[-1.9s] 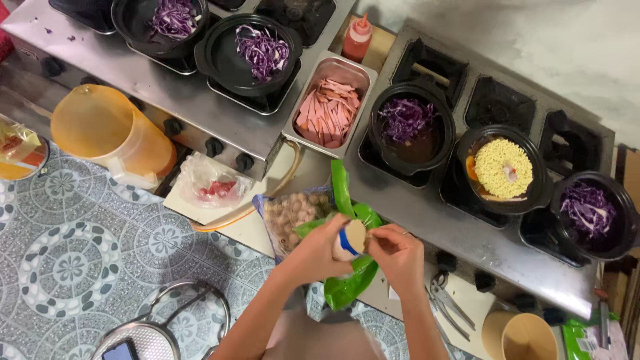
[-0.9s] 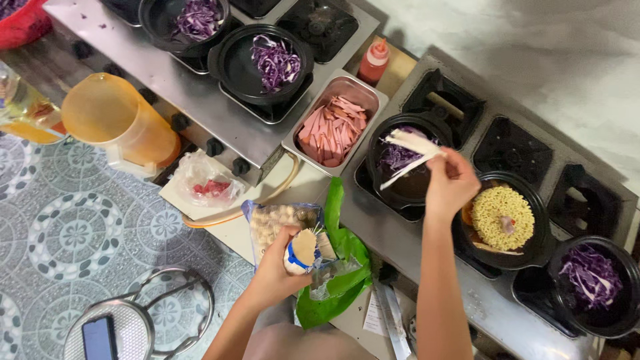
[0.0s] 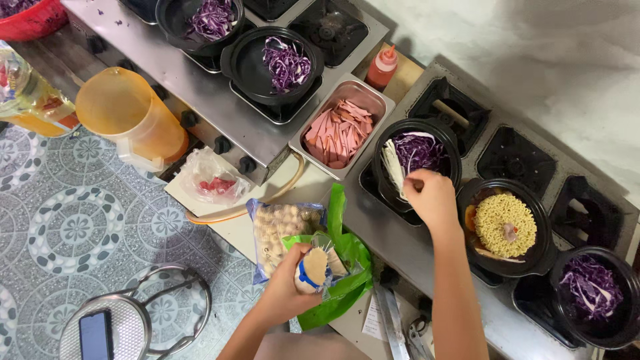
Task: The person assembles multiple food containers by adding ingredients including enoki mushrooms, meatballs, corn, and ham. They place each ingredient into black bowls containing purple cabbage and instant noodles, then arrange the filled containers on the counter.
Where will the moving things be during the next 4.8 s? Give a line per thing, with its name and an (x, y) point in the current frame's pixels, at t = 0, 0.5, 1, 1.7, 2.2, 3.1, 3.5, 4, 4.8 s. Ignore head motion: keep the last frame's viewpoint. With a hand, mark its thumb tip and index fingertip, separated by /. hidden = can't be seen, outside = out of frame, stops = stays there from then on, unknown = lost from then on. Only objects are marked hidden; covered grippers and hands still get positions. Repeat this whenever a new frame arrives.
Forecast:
blue and clear enoki mushroom packet: (312, 270) (318, 277) (313, 293) (371, 344) outside outside outside (475, 353) (411, 356)
bunch of white enoki mushrooms: hidden hidden hidden hidden hidden hidden hidden (549, 358) (568, 286)
left hand: (320, 293)/(315, 254) (327, 301)/(321, 260) (319, 318)/(322, 275) outside/(381, 331) outside outside/(492, 357) outside outside/(479, 346) outside/(411, 341)
right hand: (408, 183)/(409, 178) (400, 176)/(399, 176) (325, 301)/(331, 280) (395, 346)/(398, 337) outside (589, 324)/(582, 315) outside (578, 352)/(575, 346) (471, 335)/(471, 324)

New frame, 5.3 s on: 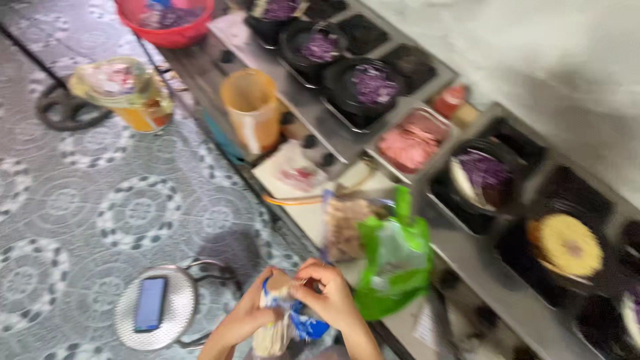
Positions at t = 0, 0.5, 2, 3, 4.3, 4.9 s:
blue and clear enoki mushroom packet: (279, 308) (275, 184) (301, 75) (256, 47) (225, 93) (232, 102)
bunch of white enoki mushrooms: hidden (307, 180) (363, 102) stops
bunch of white enoki mushrooms: hidden hidden hidden (337, 70) (311, 65) (311, 65)
left hand: (280, 318)/(288, 284) (285, 201)/(292, 184) (305, 115)/(311, 99) (261, 75)/(267, 69) (223, 119)/(235, 104) (228, 120)/(236, 98)
right hand: (291, 288)/(295, 284) (318, 181)/(318, 180) (315, 107)/(321, 93) (345, 76)/(349, 74) (214, 95)/(248, 98) (191, 99)/(208, 88)

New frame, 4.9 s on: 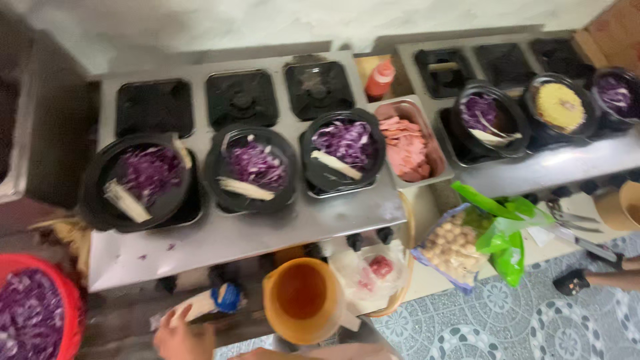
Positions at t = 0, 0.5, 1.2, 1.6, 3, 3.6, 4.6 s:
green plastic bag: (507, 230) (507, 230) (569, 206) (602, 188) (627, 174) stops
clear and blue bag of meatballs: (452, 247) (452, 247) (430, 247) (428, 242) (441, 240) (463, 231) (465, 227)
left hand: (208, 316)/(185, 293) (421, 284)/(419, 271) (457, 237)/(453, 223) (468, 245)/(464, 234) (478, 252)/(475, 233) (508, 233)/(505, 225) (488, 238)/(435, 223)
right hand: outside/(197, 347) (448, 300)/(439, 292) (578, 227)/(587, 209) (602, 192)/(614, 171) (447, 238)/(431, 225) (471, 221)/(446, 210) (446, 214)/(435, 214)

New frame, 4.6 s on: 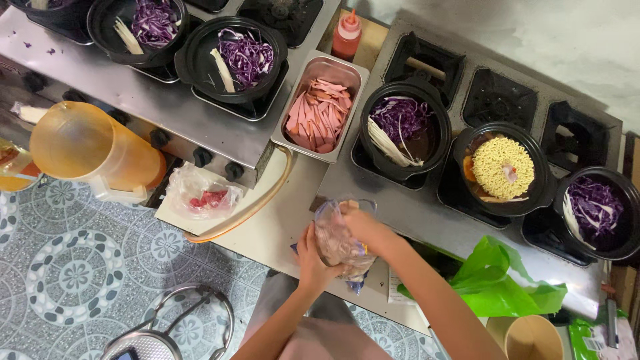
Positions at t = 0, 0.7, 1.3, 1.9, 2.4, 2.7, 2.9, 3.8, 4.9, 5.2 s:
handful of pale meatballs: hidden (375, 215) (410, 138) (400, 145) stops
handful of pale meatballs: hidden hidden hidden hidden hidden hidden hidden (465, 248) (574, 216) (574, 216)
left hand: (352, 267)/(311, 217) (337, 236)/(318, 207) (324, 222)/(312, 201) (324, 219)/(316, 203) (344, 256)/(323, 212) (343, 261)/(335, 211) (342, 270)/(334, 210) (384, 266)/(383, 252) (427, 282)/(428, 277) (332, 271)/(305, 262)
right hand: (336, 220)/(332, 216) (365, 228)/(362, 217) (406, 146)/(400, 129) (416, 144)/(404, 136) (343, 248)/(339, 233) (339, 247)/(340, 228) (338, 250)/(337, 226) (469, 254)/(471, 246) (612, 226)/(601, 217) (389, 246)/(382, 243)

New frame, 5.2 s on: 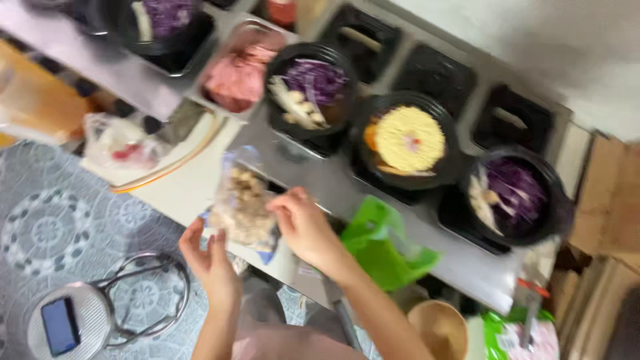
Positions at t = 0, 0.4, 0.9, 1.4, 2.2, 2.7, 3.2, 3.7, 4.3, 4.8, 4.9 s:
clear and blue bag of meatballs: (242, 208) (253, 211) (252, 216) (245, 216) hidden hidden (171, 165) (239, 222) (245, 224) (255, 223) (255, 223)
handful of pale meatballs: hidden hidden hidden (283, 188) (171, 21) (172, 41) (136, 31) stops
handful of pale meatballs: hidden hidden hidden hidden hidden hidden hidden hidden hidden (273, 175) (254, 145)
left hand: (230, 231)/(203, 220) (253, 228)/(226, 170) (254, 224)/(250, 177) (253, 227)/(247, 179) (163, 133)/(162, 117) (94, 109)/(117, 102) (123, 117)/(139, 111) (235, 242)/(246, 194) (253, 225)/(262, 192) (234, 209)/(241, 178) (217, 194)/(224, 166)
right hand: (283, 209)/(275, 206) (248, 187)/(250, 179) (256, 209)/(253, 180) (274, 199)/(277, 192) (158, 30)/(162, 17) (189, 37)/(185, 29) (154, 45)/(152, 44) (283, 203)/(282, 200) (259, 203)/(257, 187) (282, 180)/(285, 170) (265, 157)/(266, 145)

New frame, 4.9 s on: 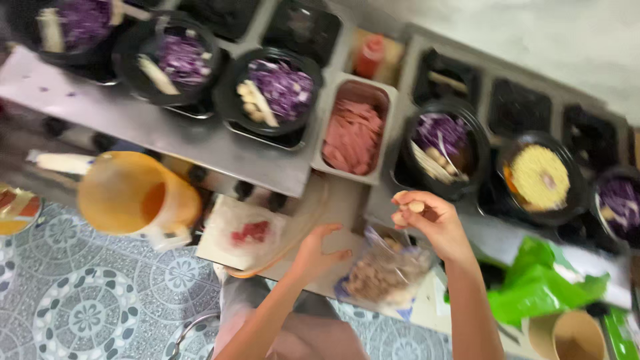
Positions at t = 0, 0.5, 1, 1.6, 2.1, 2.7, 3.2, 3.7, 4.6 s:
clear and blue bag of meatballs: (385, 272) hidden hidden (392, 285) (379, 287) (386, 294) (383, 295) (361, 270) hidden
handful of pale meatballs: (411, 207) (190, 75) (149, 74) stops
handful of pale meatballs: hidden hidden hidden hidden hidden hidden hidden (396, 245) (172, 68)
left hand: (351, 253)/(341, 223) (114, 152)/(106, 138) (136, 147)/(136, 135) (348, 302)/(347, 270) (388, 287)/(379, 259) (389, 289)/(373, 256) (378, 274)/(373, 263) (354, 237)/(354, 225) (92, 135)/(91, 127)
right hand: (406, 212)/(402, 200) (196, 85)/(190, 74) (214, 97)/(210, 81) (426, 256)/(427, 251) (380, 273)/(379, 261) (384, 280)/(375, 266) (376, 270)/(369, 256) (385, 253)/(390, 238) (164, 80)/(162, 65)

